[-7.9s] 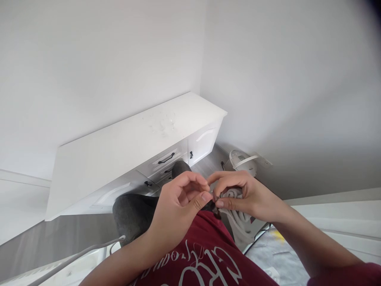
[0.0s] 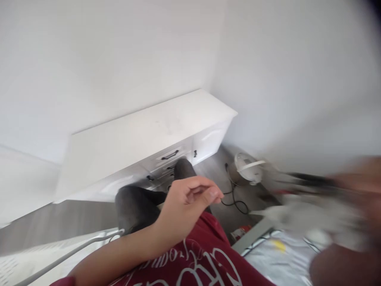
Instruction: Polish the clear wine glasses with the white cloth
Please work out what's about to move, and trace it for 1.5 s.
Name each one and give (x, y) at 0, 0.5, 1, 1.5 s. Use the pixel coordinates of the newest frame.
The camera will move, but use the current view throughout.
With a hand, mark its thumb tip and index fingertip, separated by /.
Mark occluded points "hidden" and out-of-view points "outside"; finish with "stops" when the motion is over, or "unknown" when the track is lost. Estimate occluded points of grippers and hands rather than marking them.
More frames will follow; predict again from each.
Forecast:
white cloth: hidden (256, 232) (248, 226) (257, 238)
key bunch with thin metal pick: hidden (242, 196) (239, 199) (230, 203)
left hand: (222, 189)/(225, 198) (220, 187)/(223, 190) (218, 188)/(221, 193) (207, 193)/(218, 193)

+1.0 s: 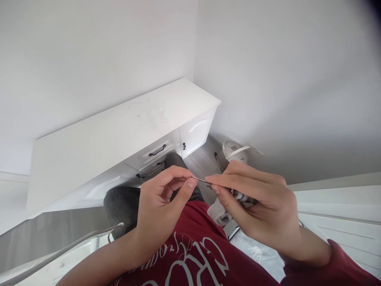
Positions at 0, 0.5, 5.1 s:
white cloth: (221, 211) (232, 220) hidden
key bunch with thin metal pick: (214, 185) (207, 191) hidden
left hand: (195, 178)/(198, 182) (186, 184)/(196, 183) (214, 210)/(206, 218)
right hand: (220, 187)/(204, 183) (212, 195)/(201, 196) unknown

